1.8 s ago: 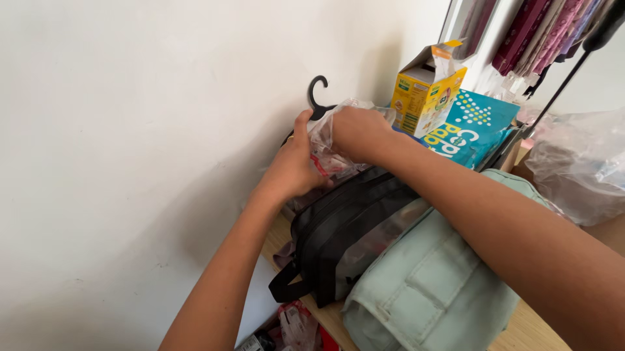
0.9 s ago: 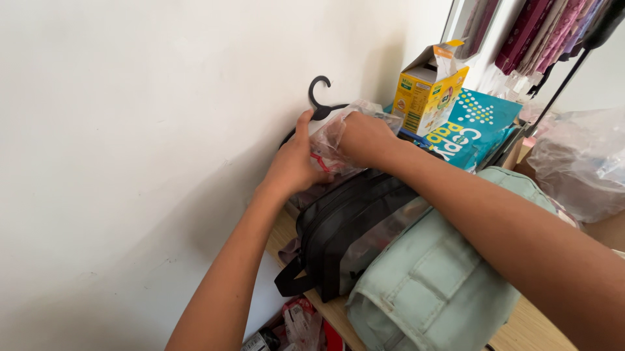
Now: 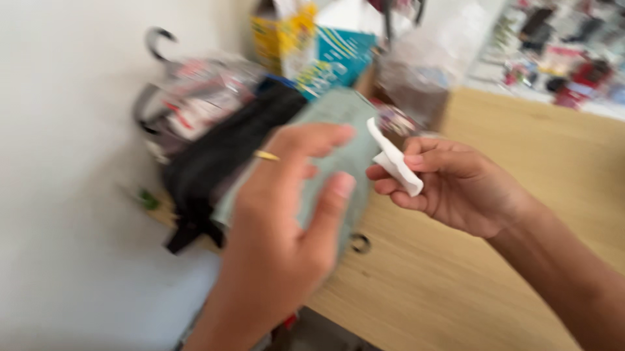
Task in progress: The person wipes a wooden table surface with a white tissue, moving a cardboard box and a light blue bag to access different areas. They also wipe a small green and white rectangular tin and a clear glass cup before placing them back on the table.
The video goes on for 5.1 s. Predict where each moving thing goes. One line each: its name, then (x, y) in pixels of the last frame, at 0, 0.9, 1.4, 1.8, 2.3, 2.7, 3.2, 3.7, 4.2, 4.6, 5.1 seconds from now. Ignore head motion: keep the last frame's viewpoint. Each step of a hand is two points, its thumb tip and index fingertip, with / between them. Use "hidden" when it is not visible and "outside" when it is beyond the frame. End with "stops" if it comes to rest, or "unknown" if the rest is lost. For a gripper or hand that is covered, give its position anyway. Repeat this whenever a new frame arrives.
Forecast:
white square tissue pad: (394, 161) (530, 253) outside outside outside outside outside outside outside outside (513, 322)
left hand: (336, 178)/(335, 135) (510, 240)/(514, 215) outside outside outside outside outside outside outside outside (531, 290)/(527, 259)
right hand: (414, 158)/(408, 165) (499, 252)/(496, 232) outside outside outside outside outside outside outside outside outside/(506, 324)

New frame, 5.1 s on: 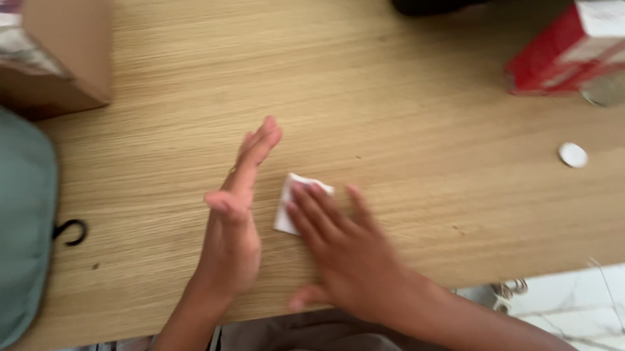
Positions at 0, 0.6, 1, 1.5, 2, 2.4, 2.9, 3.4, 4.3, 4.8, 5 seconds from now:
white square tissue pad: (298, 203) (326, 158) (320, 154) (317, 159) (208, 131) (45, 279) outside (90, 275) (134, 160) (140, 220) (183, 202)
left hand: (210, 201)/(273, 128) (225, 209)/(232, 158) (304, 187)/(303, 154) (207, 164)/(288, 149) outside/(23, 144) outside unknown
right hand: (291, 305)/(299, 204) (330, 192)/(337, 141) (345, 167)/(328, 139) (348, 139)/(313, 148) (231, 133)/(224, 115) (123, 276)/(85, 251) (87, 321)/(32, 325) (169, 282)/(119, 262) (200, 176)/(184, 160) (206, 172)/(194, 178) (218, 165)/(217, 167)

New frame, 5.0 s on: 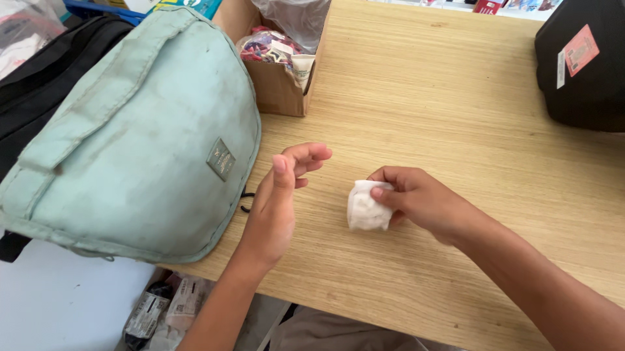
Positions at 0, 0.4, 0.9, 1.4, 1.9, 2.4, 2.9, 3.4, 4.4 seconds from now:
white square tissue pad: (369, 206) (356, 237) stops
light blue toiletry bag: (137, 141) (137, 141) (139, 139) (155, 144) (149, 145) (86, 145) (102, 137) (6, 113) (13, 153)
left hand: (276, 158)/(324, 151) (301, 189)/(288, 159) (239, 212)/(243, 179) (249, 219)/(231, 163) (262, 221)/(239, 162) outside outside outside outside/(38, 200)
right hand: (372, 189)/(362, 191) (342, 172)/(342, 145) (255, 131)/(258, 110) (276, 108)/(268, 124) (303, 68)/(279, 83) (171, 34)/(170, 61) (71, 152)/(66, 136) (121, 262)/(104, 253) (115, 265)/(110, 242)

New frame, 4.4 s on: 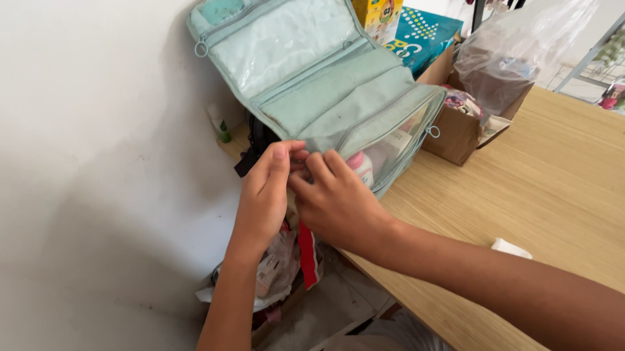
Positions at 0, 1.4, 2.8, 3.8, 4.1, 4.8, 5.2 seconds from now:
light blue toiletry bag: (337, 117) (361, 98) (353, 103) (351, 110) stops
clear bottle with pink flip cap: hidden (389, 102) (396, 92) (382, 95) (386, 92) (394, 93) (399, 94)
left hand: (280, 148)/(304, 147) (376, 183)/(365, 172) (393, 111)/(377, 79) (393, 115)/(364, 79) (395, 119)/(367, 67) (433, 95)/(400, 52) (505, 236)/(503, 230)
right hand: (316, 205)/(317, 189) (447, 62)/(451, 61) (394, 112)/(373, 79) (378, 111)/(368, 86) (368, 96)/(379, 72) (514, 217)/(515, 205) (506, 248)/(510, 229)

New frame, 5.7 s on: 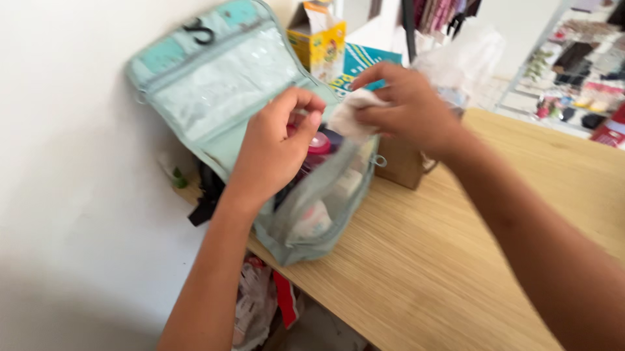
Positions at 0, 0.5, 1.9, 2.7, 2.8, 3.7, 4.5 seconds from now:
white square tissue pad: (353, 113) (303, 127) (402, 142) (414, 215) (372, 254) (370, 199) (466, 324)
left hand: (322, 118)/(321, 106) (318, 162)/(296, 119) (325, 136)/(306, 109) (382, 232)/(378, 211) (374, 236)/(373, 218) (314, 250)/(340, 218) (439, 273)/(434, 249)
right hand: (363, 117)/(359, 93) (337, 142)/(301, 119) (407, 148)/(394, 138) (388, 252)/(399, 212) (355, 326)/(363, 266) (343, 248)/(355, 198) outside/(464, 320)

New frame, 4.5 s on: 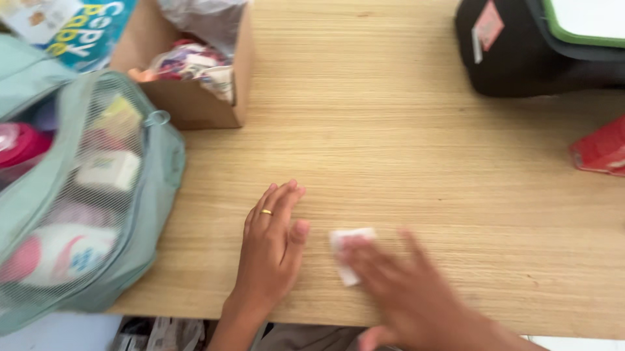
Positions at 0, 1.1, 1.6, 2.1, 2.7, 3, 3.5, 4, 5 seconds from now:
white square tissue pad: (352, 252) (347, 160) (327, 152) (288, 174) (277, 126) (281, 63) (285, 139) (263, 106) (284, 97)
left hand: (304, 219)/(299, 191) (300, 143)/(294, 122) (289, 137)/(283, 117) (280, 127)/(264, 96) (270, 138)/(267, 121) (276, 138)/(269, 123) (268, 146)/(264, 115) (243, 129)/(237, 101) (263, 121)/(257, 113)
right hand: (359, 344)/(351, 246) (363, 224)/(350, 165) (344, 205)/(335, 157) (311, 238)/(285, 174) (294, 168)/(278, 123) (274, 106)/(271, 69) (297, 167)/(284, 141) (267, 172)/(256, 118) (276, 141)/(275, 98)

